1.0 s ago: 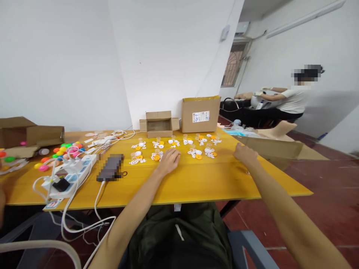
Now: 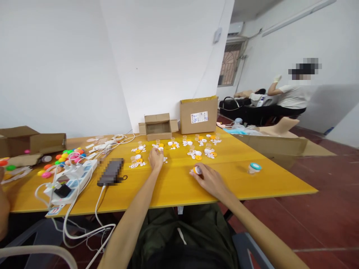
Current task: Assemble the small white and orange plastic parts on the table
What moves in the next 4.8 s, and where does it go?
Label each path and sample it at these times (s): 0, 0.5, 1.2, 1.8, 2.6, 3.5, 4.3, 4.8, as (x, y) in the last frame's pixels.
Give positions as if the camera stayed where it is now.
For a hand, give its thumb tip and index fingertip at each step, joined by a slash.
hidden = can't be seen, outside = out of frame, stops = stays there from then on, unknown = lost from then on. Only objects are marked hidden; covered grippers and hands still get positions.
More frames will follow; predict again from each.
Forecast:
small white and orange plastic gear toy: (196, 170) (196, 170) (196, 171) (195, 172) (169, 173) (157, 161) stops
pile of white and orange plastic parts: (162, 158) (167, 153) (177, 154) (178, 155) (180, 158) stops
left hand: (161, 151)/(159, 150) (169, 151)/(169, 150) (176, 150)/(174, 148) (177, 147)/(177, 147) (163, 144)/(166, 148) (148, 150)/(150, 153) (158, 151)/(161, 155) (157, 151)/(158, 158)
right hand: (193, 171)/(194, 172) (192, 171)/(193, 171) (191, 173)/(192, 171) (189, 174)/(191, 173) (164, 180)/(169, 177) (153, 166)/(158, 165) (157, 160)/(160, 161) (157, 163)/(159, 161)

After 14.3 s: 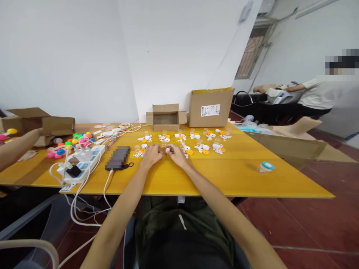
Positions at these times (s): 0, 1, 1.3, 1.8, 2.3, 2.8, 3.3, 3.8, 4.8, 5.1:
left hand: (159, 152)/(161, 150) (165, 148)/(167, 149) stops
right hand: (164, 153)/(162, 148) (165, 151)/(165, 151) (164, 151)/(164, 152) (164, 151)/(164, 152) (164, 151)/(164, 154) stops

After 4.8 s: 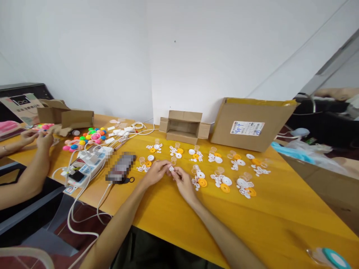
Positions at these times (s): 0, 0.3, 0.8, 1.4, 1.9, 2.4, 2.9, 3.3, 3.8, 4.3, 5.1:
left hand: (172, 164)/(174, 171) (172, 164)/(175, 170) (174, 165)/(177, 168) (174, 167)/(176, 166) (176, 169)/(176, 168) (176, 169)/(175, 168) (175, 170)/(175, 168) (174, 172)/(173, 168) stops

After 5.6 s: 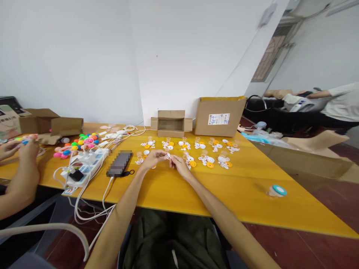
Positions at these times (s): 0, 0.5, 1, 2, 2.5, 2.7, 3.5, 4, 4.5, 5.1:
left hand: (169, 159)/(168, 159) (161, 159)/(164, 160) (161, 158)/(164, 156) (168, 159)/(170, 156) (170, 160)/(170, 159) (171, 159)/(170, 158) (168, 159)/(171, 156) (161, 155)/(164, 154) (160, 157)/(163, 156) (158, 155)/(162, 152)
right hand: (168, 154)/(170, 165) (169, 154)/(168, 162) (167, 157)/(167, 161) (167, 156)/(167, 161) (167, 155)/(169, 164) (167, 155)/(169, 164) (168, 154)/(169, 164) (169, 157)/(169, 161) (168, 162)/(168, 161) (161, 167)/(159, 165)

